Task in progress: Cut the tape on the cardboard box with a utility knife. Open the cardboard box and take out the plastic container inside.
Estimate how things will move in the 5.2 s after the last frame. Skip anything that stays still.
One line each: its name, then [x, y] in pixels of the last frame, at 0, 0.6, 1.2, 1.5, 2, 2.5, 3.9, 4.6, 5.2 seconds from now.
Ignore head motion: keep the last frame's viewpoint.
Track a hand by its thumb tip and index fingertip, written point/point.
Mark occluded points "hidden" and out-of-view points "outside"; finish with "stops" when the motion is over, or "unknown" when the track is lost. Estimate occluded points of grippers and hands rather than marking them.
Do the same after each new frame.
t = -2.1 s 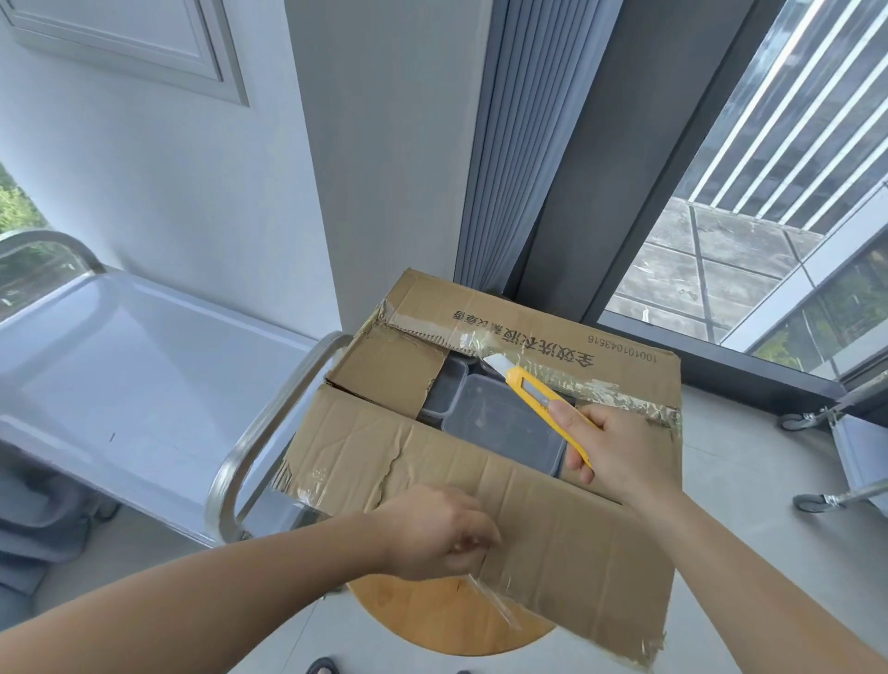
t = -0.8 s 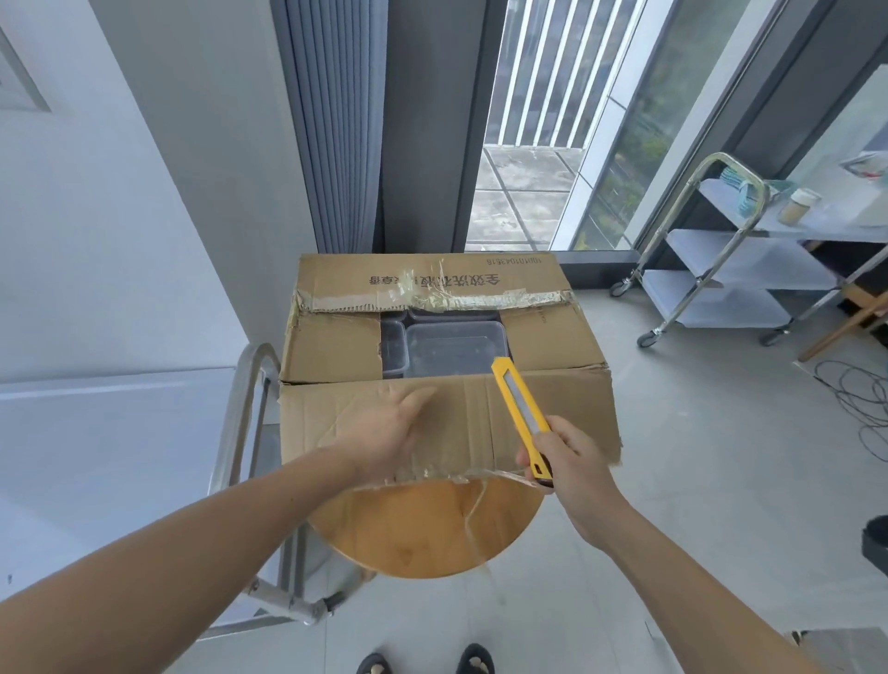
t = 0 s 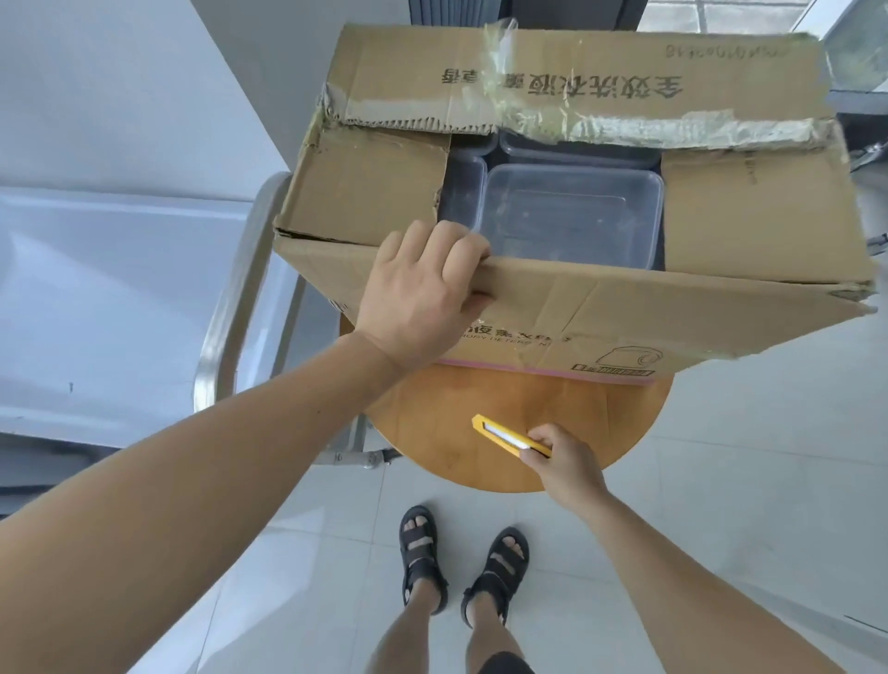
yellow utility knife: [511, 439] [482, 413] [495, 416] [495, 416] [495, 416] hidden hidden hidden hidden
large cardboard box: [569, 222] [544, 224] [559, 210] [560, 213] [549, 207] [543, 259] [552, 152] [536, 198] [539, 198]
left hand: [480, 281]/[470, 251] [486, 275]/[470, 244] [472, 318]/[462, 270] [465, 296]/[473, 254] [435, 317]/[428, 282] [443, 210]/[448, 204] outside [476, 61]/[440, 64] [492, 121]/[461, 31]
right hand: [526, 445]/[527, 434] [501, 411]/[509, 402] [582, 334]/[575, 325] [598, 311]/[614, 272] [583, 300]/[625, 304] [595, 188]/[613, 124] outside [590, 50]/[636, 61] [625, 70]/[659, 20]

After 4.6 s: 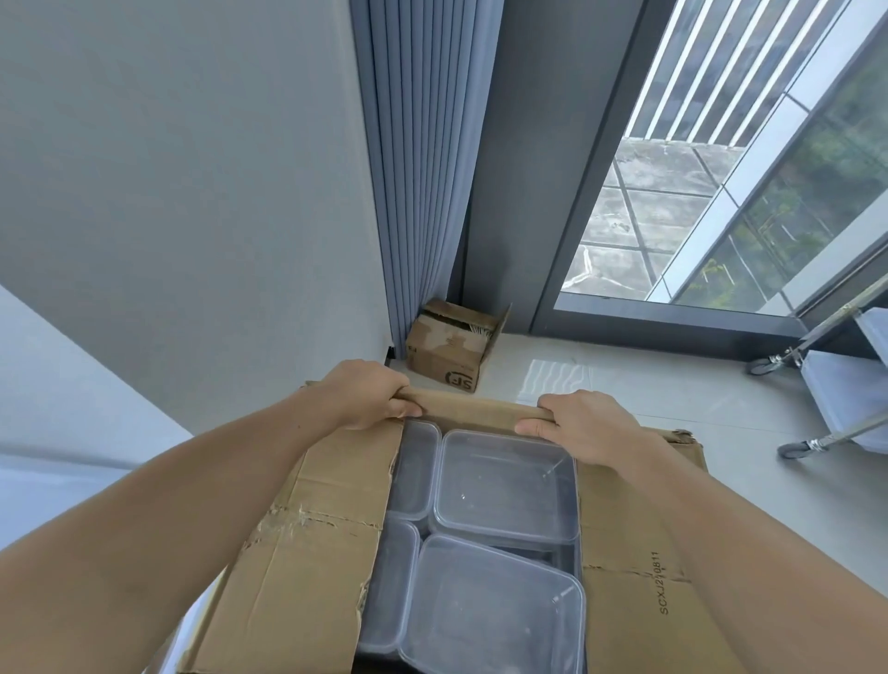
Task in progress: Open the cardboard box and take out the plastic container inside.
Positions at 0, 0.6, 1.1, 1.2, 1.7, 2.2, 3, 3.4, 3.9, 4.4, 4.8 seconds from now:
large cardboard box: [472, 549] [473, 563] [452, 604] [437, 622] [419, 605] [467, 623] [484, 616] [426, 605] [441, 606] stops
left hand: [419, 408]/[387, 404] [427, 493]/[404, 400] [359, 474]/[359, 379] [300, 457]/[322, 365] [167, 490]/[162, 471] [242, 563]/[230, 472] [260, 538]/[276, 562] [205, 520]/[222, 540] [340, 498]/[349, 448] [509, 553]/[511, 492] [549, 635]/[529, 543]
right hand: [515, 421]/[556, 429] [545, 454]/[571, 408] [574, 552]/[616, 502] [580, 553]/[620, 507] [597, 529]/[621, 500] [345, 523]/[373, 465] [294, 610]/[268, 562] [227, 604]/[177, 578] [519, 555]/[545, 514] [548, 543]/[620, 498] [551, 541]/[598, 494]

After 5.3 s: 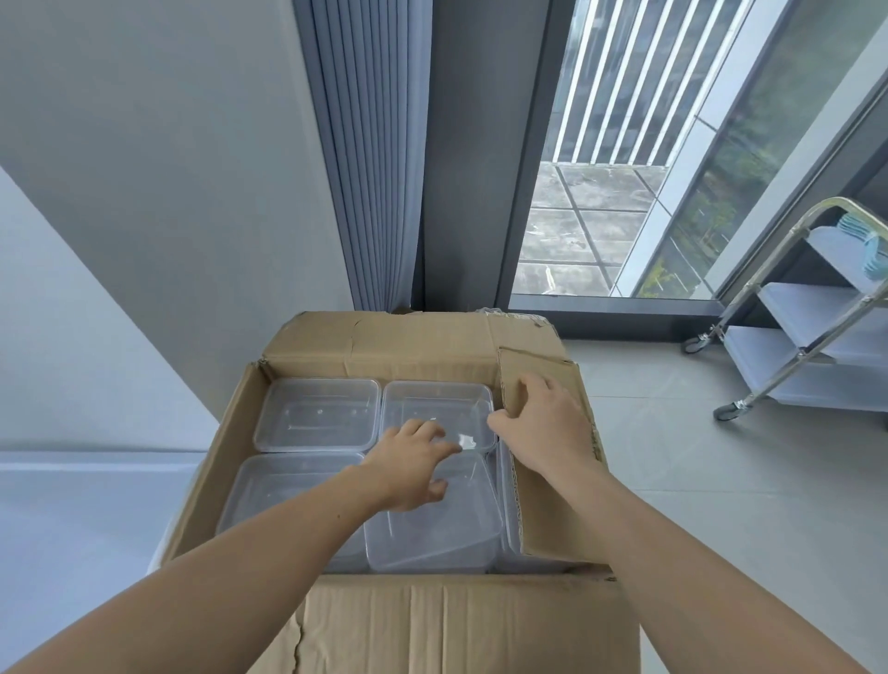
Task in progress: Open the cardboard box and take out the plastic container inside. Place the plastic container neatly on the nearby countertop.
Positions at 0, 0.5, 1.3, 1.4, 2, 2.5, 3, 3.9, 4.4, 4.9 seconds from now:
large cardboard box: [402, 479] [436, 479] [423, 476] [428, 478] [424, 480] [408, 489] [413, 478] stops
clear plastic container: [289, 493] [289, 493] [289, 493] [289, 493] [289, 493] [289, 493] [291, 502] [319, 386] [225, 381] [202, 390]
clear plastic container: [318, 414] [318, 414] [318, 414] [318, 414] [318, 414] [318, 414] [318, 414] [318, 414] [318, 414] [308, 439]
left hand: [449, 480]/[458, 441] [554, 439]/[561, 395] [477, 423]/[487, 381] [424, 413]/[426, 366] [229, 470]/[224, 438] [213, 483]/[214, 426] [265, 460]/[271, 411] [232, 382]/[212, 372] [214, 387]/[220, 383] [175, 388]/[188, 387]
right hand: [498, 412]/[515, 394] [679, 378]/[662, 391] [603, 483]/[597, 481] [602, 474]/[595, 473] [593, 470]/[620, 448] [407, 474]/[435, 441] [328, 477]/[370, 457] [387, 391]/[384, 393] [330, 388]/[331, 403] [303, 457]/[333, 386]

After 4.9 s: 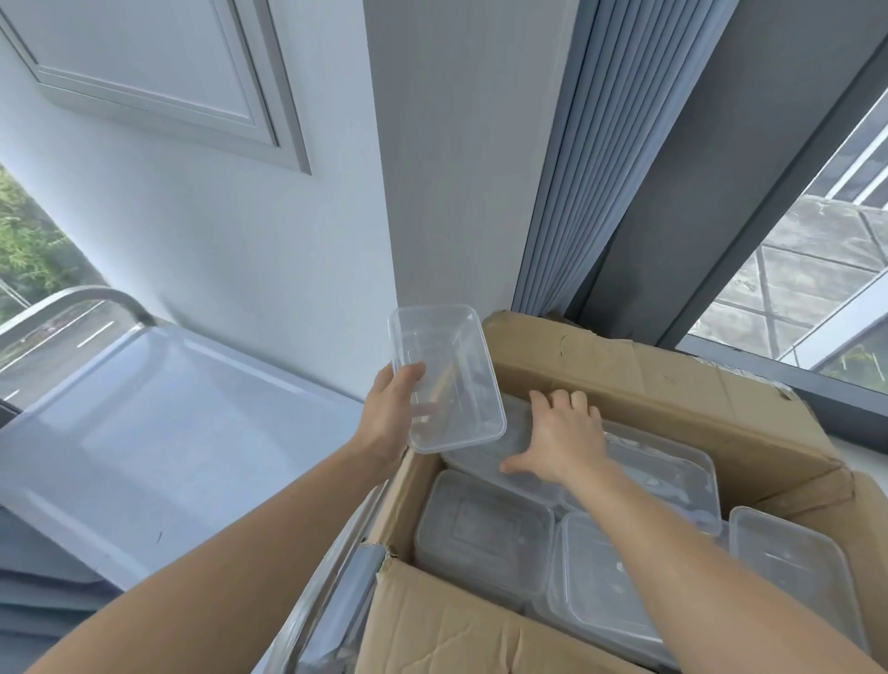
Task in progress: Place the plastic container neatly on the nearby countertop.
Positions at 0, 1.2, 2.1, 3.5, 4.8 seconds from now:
clear plastic container: [447, 378] [269, 395] outside [143, 357] [118, 349]
clear plastic container: [502, 447] [433, 391] [73, 415] [131, 336] [127, 333]
left hand: [417, 365]/[420, 363] [214, 414]/[229, 416] outside [92, 338]/[88, 350] [36, 320]/[72, 326]
right hand: [495, 465]/[534, 400] [420, 387]/[433, 369] [18, 411]/[97, 402] [115, 322]/[132, 336] [94, 309]/[140, 331]

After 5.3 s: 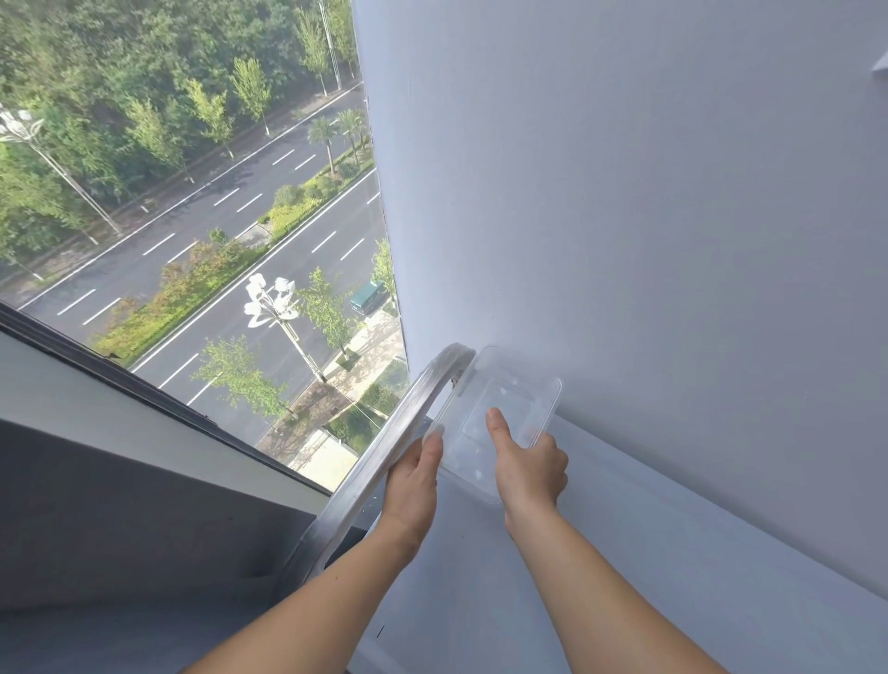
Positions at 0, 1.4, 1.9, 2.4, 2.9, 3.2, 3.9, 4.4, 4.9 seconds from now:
left hand: [435, 432]/[440, 421] [551, 520]/[503, 460] outside unknown
right hand: [498, 408]/[529, 432] [657, 539]/[675, 498] outside unknown

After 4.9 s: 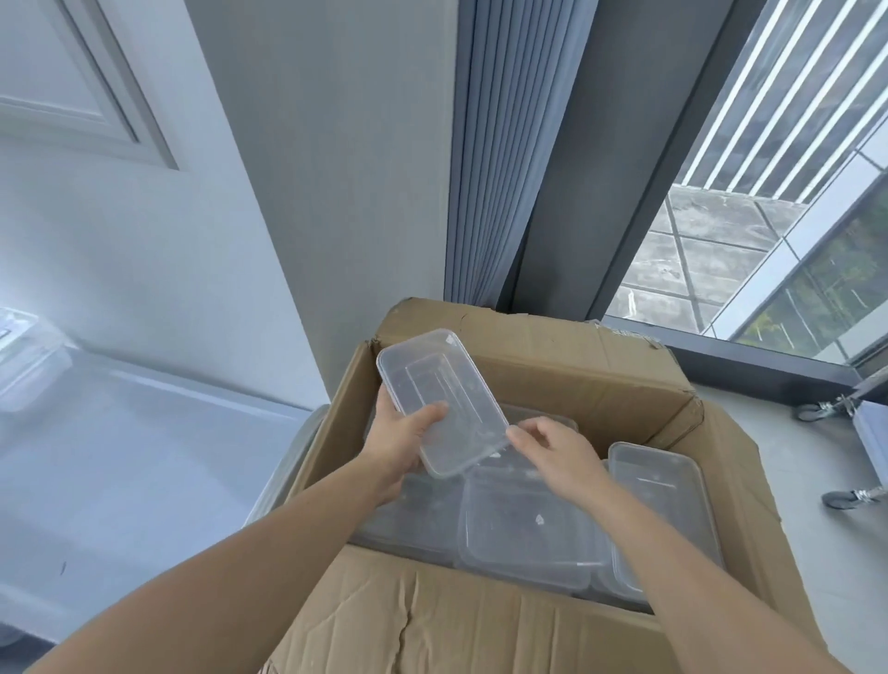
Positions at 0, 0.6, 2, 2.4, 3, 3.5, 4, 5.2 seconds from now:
clear plastic container: [443, 402] [393, 393] outside outside outside outside outside outside
clear plastic container: [534, 520] [524, 518] outside outside outside outside outside outside
left hand: [452, 407]/[424, 381] [395, 404]/[376, 384] outside outside outside outside outside outside
right hand: [508, 427]/[510, 435] [487, 511]/[521, 471] outside outside outside outside outside outside

